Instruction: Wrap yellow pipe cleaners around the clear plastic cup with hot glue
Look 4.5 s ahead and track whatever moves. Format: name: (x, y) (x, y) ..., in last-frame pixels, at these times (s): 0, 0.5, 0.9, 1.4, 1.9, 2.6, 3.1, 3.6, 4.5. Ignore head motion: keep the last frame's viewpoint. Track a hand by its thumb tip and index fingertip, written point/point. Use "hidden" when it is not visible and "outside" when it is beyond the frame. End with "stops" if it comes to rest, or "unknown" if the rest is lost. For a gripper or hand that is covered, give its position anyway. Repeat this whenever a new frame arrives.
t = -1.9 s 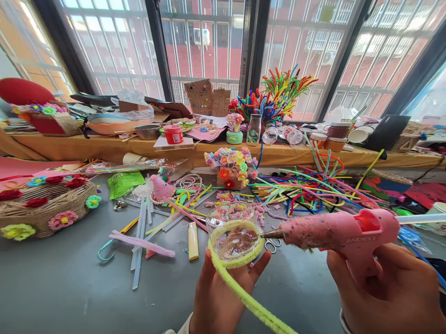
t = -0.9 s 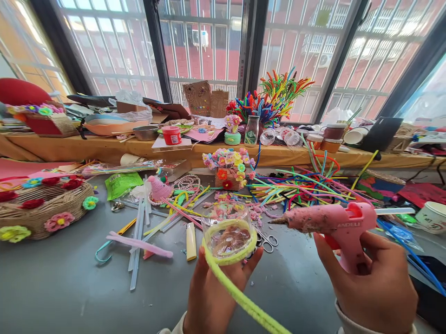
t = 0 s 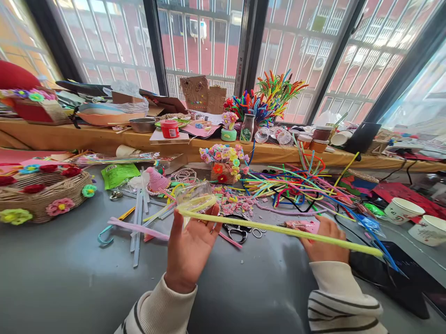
clear plastic cup: (196, 201) (211, 207) (224, 213) (229, 217) (230, 220) (231, 226) (231, 234) (232, 234) (227, 253)
yellow pipe cleaner: (223, 220) (230, 225) (235, 229) (236, 233) (236, 238) (236, 245) (235, 257) (236, 252) (232, 277)
left hand: (180, 208)/(202, 197) (195, 212)/(210, 200) (210, 220)/(219, 202) (210, 224)/(227, 210) (210, 227)/(231, 216) (207, 227)/(233, 220) (203, 231)/(239, 226) (208, 226)/(240, 227) (203, 225)/(251, 246)
right hand: (297, 226)/(312, 216) (256, 235)/(260, 219) (281, 223)/(279, 222) (279, 222)/(277, 221) (278, 223)/(276, 224) (273, 226)/(271, 230) (268, 233)/(268, 236) (267, 231)/(267, 236) (265, 248)/(267, 250)

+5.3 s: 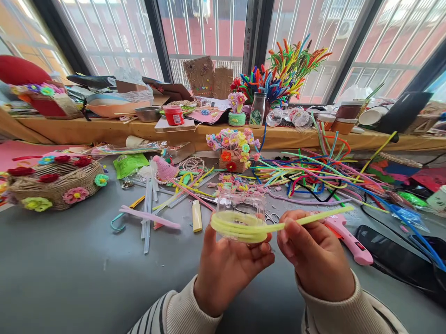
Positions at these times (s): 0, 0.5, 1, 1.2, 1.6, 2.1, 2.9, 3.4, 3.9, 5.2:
clear plastic cup: (240, 218) (242, 217) (238, 220) (235, 211) (234, 206) (254, 215) (252, 215) (252, 217) (252, 218) (247, 226)
yellow pipe cleaner: (245, 232) (247, 227) (243, 238) (241, 225) (241, 216) (253, 226) (252, 221) (253, 224) (252, 225) (247, 232)
left hand: (219, 221)/(259, 220) (219, 220)/(264, 222) (211, 216)/(254, 215) (209, 206)/(243, 209) (215, 198)/(240, 202) (226, 205)/(251, 219) (252, 228)/(247, 213) (255, 230)/(250, 214) (253, 229)/(240, 203) (247, 222)/(253, 230)
right hand: (289, 220)/(286, 229) (282, 216)/(282, 228) (275, 221)/(273, 231) (276, 217)/(268, 234) (290, 225)/(286, 227) (270, 230)/(268, 233) (263, 232)/(263, 232) (259, 240)/(258, 237) (259, 241)/(258, 238) (264, 247)/(259, 241)

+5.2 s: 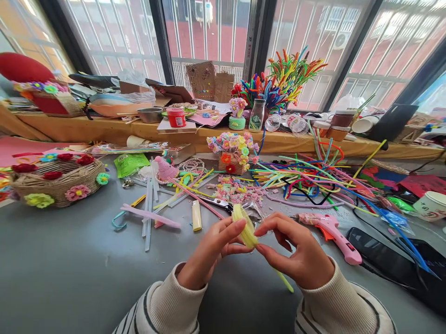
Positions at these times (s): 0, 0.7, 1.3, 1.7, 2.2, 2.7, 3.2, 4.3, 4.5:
pink hot glue gun: (328, 226) (328, 226) (328, 226) (328, 226) (327, 226) (327, 226) (328, 219) (273, 194) (276, 197)
clear plastic cup: (246, 225) (245, 219) (248, 221) (248, 222) (225, 201) (209, 194) (208, 197) (225, 198) (228, 199)
yellow pipe cleaner: (245, 230) (244, 225) (247, 229) (246, 230) (230, 217) (218, 198) (213, 197) (229, 196) (231, 195)
left hand: (246, 220)/(252, 228) (250, 225)/(249, 211) (239, 221)/(248, 214) (239, 223)/(251, 213) (212, 204)/(224, 188) (194, 199)/(209, 193) (196, 199)/(207, 197) (216, 196)/(225, 196) (219, 197)/(227, 197)
right hand: (261, 245)/(257, 239) (268, 232)/(259, 227) (272, 227)/(261, 232) (273, 227)/(262, 234) (304, 227)/(296, 218) (324, 236)/(343, 237) (320, 228)/(334, 230) (262, 202)/(277, 196) (262, 203)/(278, 198)

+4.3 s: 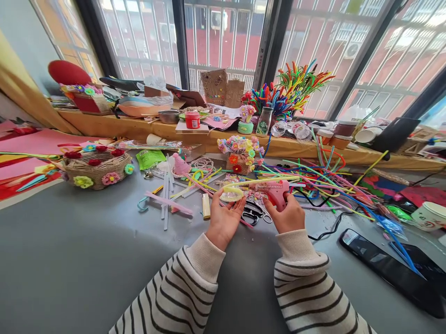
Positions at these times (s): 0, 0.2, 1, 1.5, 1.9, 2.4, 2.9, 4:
left hand: (224, 189)/(232, 190) (227, 191)/(234, 191) (230, 192)/(238, 193) stops
right hand: (264, 197)/(278, 194) (264, 199)/(279, 196) (266, 199)/(277, 198) (268, 199)/(275, 204) (268, 200)/(276, 205) (271, 201)/(277, 204) (271, 201)/(279, 206) (277, 203)/(283, 204)

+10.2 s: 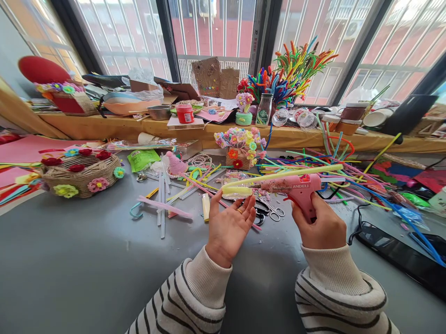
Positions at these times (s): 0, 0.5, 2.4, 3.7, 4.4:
pink hot glue gun: (298, 187) (298, 187) (331, 220) (350, 224) (350, 224)
clear plastic cup: (237, 190) (236, 190) (232, 186) (248, 196) (253, 205)
yellow pipe cleaner: (240, 188) (239, 188) (238, 190) (252, 212) (257, 224)
left hand: (226, 192)/(242, 193) (227, 192)/(243, 193) (222, 190)/(232, 188) (229, 201)/(250, 192) (228, 205)/(260, 199)
right hand: (295, 203)/(301, 196) (296, 202)/(303, 196) (327, 221)/(342, 223) (309, 213)/(305, 214) (308, 220)/(302, 222)

